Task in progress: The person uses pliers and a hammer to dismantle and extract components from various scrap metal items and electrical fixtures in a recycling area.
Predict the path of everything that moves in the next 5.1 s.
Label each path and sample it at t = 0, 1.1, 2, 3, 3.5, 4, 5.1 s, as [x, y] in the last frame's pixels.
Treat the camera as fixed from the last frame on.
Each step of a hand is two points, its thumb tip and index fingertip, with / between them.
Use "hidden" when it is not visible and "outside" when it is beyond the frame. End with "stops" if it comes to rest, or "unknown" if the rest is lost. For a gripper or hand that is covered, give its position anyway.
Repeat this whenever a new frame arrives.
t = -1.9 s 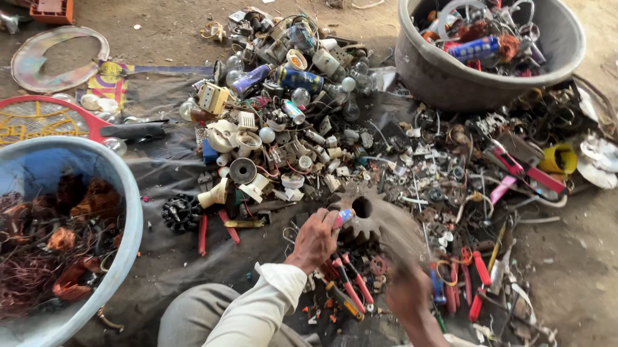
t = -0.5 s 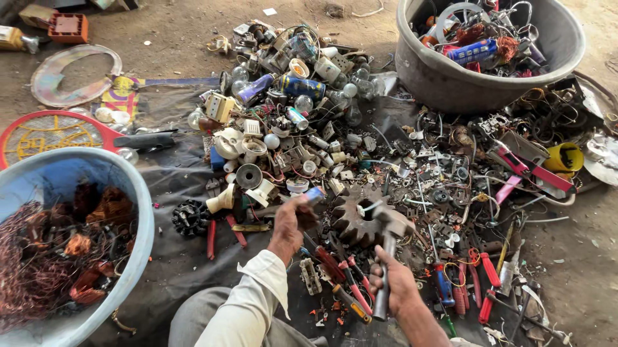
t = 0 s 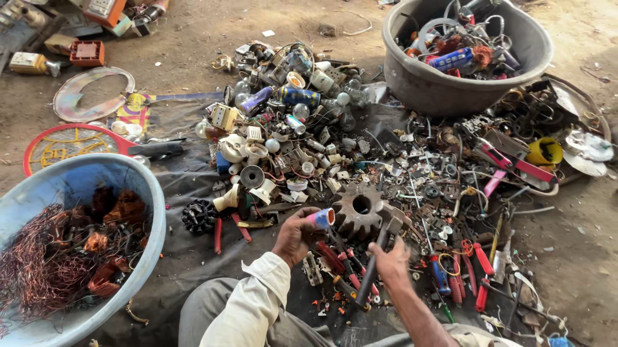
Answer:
metal hammer: [380, 246] [376, 243] [379, 245] [374, 240] [379, 234] [364, 219] [427, 238]
round cream-cased speaker: [252, 176] [252, 176] [252, 176] [304, 216] [343, 211] [338, 208] [346, 212]
left hand: [312, 225]/[319, 211] [331, 204]/[322, 196] [265, 181]/[245, 162] [313, 219]/[297, 204] [349, 223]/[335, 198] [350, 223]/[331, 192] [352, 226]/[333, 191]
right hand: [371, 244]/[392, 241] [364, 235]/[400, 219] [366, 249]/[377, 247] [359, 243]/[372, 242] [378, 229]/[371, 236] [363, 239]/[369, 245] [372, 253]/[376, 259]

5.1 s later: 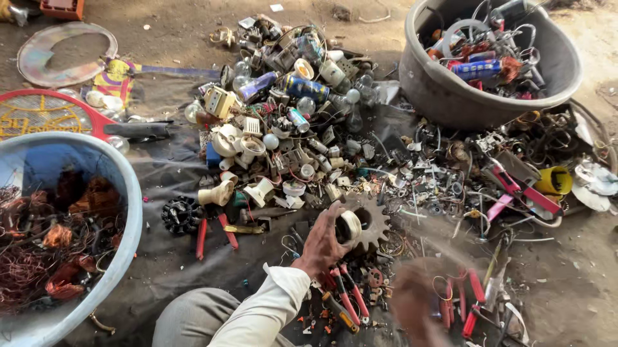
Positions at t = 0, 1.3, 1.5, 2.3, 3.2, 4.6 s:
metal hammer: [430, 265] [377, 250] [382, 252] [377, 243] [387, 243] [376, 252]
round cream-cased speaker: [348, 227] [342, 215] [348, 216] [351, 228] [351, 223] [347, 224]
left hand: [353, 243]/[338, 204] [346, 226]/[335, 202] [354, 226]/[342, 201] [354, 242]/[339, 200] [352, 239]/[348, 206] [351, 236]/[350, 206]
right hand: [369, 274]/[371, 278] [376, 256]/[371, 273] [380, 257]/[373, 272] [373, 259]/[373, 268] [378, 264]/[385, 261] [375, 268]/[371, 279]

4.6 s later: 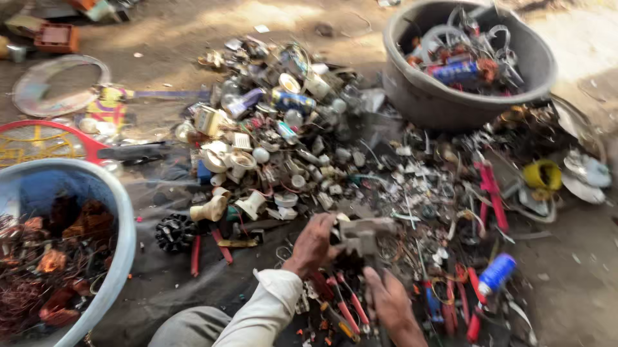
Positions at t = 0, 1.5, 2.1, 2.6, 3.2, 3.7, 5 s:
metal hammer: [372, 255] [378, 260] [362, 253] [362, 253] [362, 253] [371, 278] [371, 259]
round cream-cased speaker: [338, 229] [322, 223] [286, 245] [287, 244] [286, 249] stops
blue spray can: [496, 274] [496, 274] [496, 274] [502, 261] [511, 332] [448, 338] [369, 294]
left hand: [345, 241]/[341, 211] [333, 233]/[312, 206] [295, 258]/[281, 230] [297, 259]/[283, 229] [297, 260]/[280, 226] [368, 336]/[363, 333] [370, 314]/[359, 300]
right hand: [371, 271]/[368, 284] [363, 267]/[365, 266] [461, 273]/[454, 250] [493, 269]/[506, 251] [557, 336]/[511, 296] [487, 341]/[461, 299] [369, 299]/[386, 256]

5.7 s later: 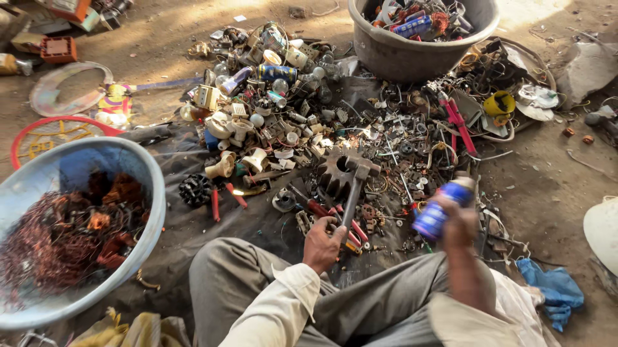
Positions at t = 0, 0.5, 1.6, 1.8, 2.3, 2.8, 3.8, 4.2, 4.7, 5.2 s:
metal hammer: [353, 193] [356, 196] [356, 196] [351, 196] [354, 189] [346, 175] [438, 170] [378, 144] [373, 152] [335, 152]
round cream-cased speaker: [284, 200] [284, 200] [301, 184] [313, 179] [322, 176] [322, 174] [322, 175] [322, 172] [320, 175] [340, 175]
blue spray can: [442, 209] [543, 308] [460, 252] stops
left hand: [343, 227]/[337, 223] [427, 314]/[420, 292] [292, 180]/[290, 177] [301, 174]/[299, 176] [311, 174]/[307, 172] [311, 180]/[308, 166] [307, 182]/[305, 171] [306, 179]/[305, 169] [306, 176]/[305, 170] [325, 172]/[325, 161]
right hand: [437, 201]/[450, 186] [522, 300]/[540, 279] [402, 198]/[402, 190] [345, 202]/[366, 190] [346, 196]/[348, 201] [351, 193]/[356, 197] [395, 187]/[383, 183] [393, 181]/[383, 184] [374, 188]/[375, 201] [342, 199]/[361, 179]

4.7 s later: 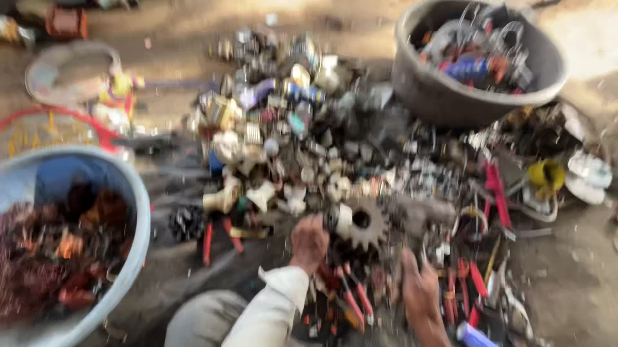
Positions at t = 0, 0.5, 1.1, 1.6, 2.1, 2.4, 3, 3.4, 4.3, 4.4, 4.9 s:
metal hammer: [419, 236] [378, 237] stops
round cream-cased speaker: [339, 221] [366, 237] [387, 253] [386, 254] [384, 254] [374, 257] [359, 254] [342, 254] [344, 254] [352, 259] [352, 259]
dark round speaker magnet: hidden [360, 231] [325, 209] [351, 235] [318, 223] hidden hidden hidden hidden hidden hidden
left hand: [324, 220]/[324, 212] [350, 229]/[352, 216] [321, 210]/[323, 205] [352, 236]/[356, 247] [320, 232]/[318, 209] [186, 161]/[177, 145] [346, 269]/[340, 238] [338, 264]/[334, 241] [348, 276]/[345, 243] [350, 280]/[355, 254] [359, 280]/[352, 244]
right hand: [401, 256]/[398, 270] [363, 265]/[388, 242] [367, 272]/[389, 243] [367, 274]/[388, 243] [367, 272]/[387, 242] [366, 279]/[378, 240] [350, 278]/[361, 230] [343, 276]/[345, 237] [344, 262]/[349, 243] [345, 264]/[350, 244] [351, 263]/[352, 242]

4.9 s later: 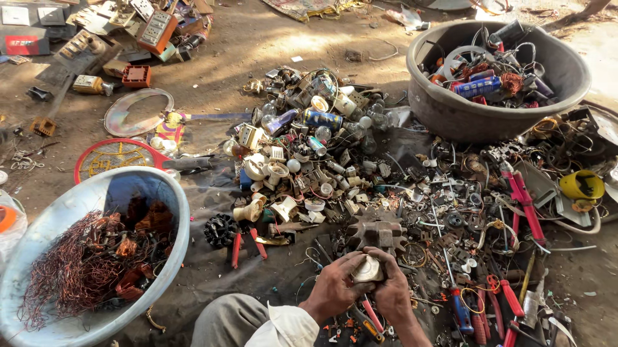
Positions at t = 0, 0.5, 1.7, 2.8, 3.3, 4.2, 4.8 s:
metal hammer: [384, 243] [384, 243] [383, 254] [402, 252] stops
round cream-cased speaker: [367, 269] [359, 263] [305, 241] [307, 224] [320, 233] [318, 237] [308, 252]
red-handled pliers: [342, 276] [342, 276] [342, 276] [357, 283] [339, 282] [341, 287] [333, 303]
left hand: [372, 287]/[364, 252] [358, 260]/[359, 265] [295, 225]/[305, 228] [296, 214]/[313, 221] [314, 221]/[326, 226] [325, 239]/[319, 228] [302, 235]/[308, 236]
right hand: [368, 275]/[367, 252] [363, 269]/[366, 256] [380, 271]/[392, 261] [361, 320]/[349, 293] [344, 320]/[338, 294] [346, 323]/[340, 305] [346, 343]/[328, 308]

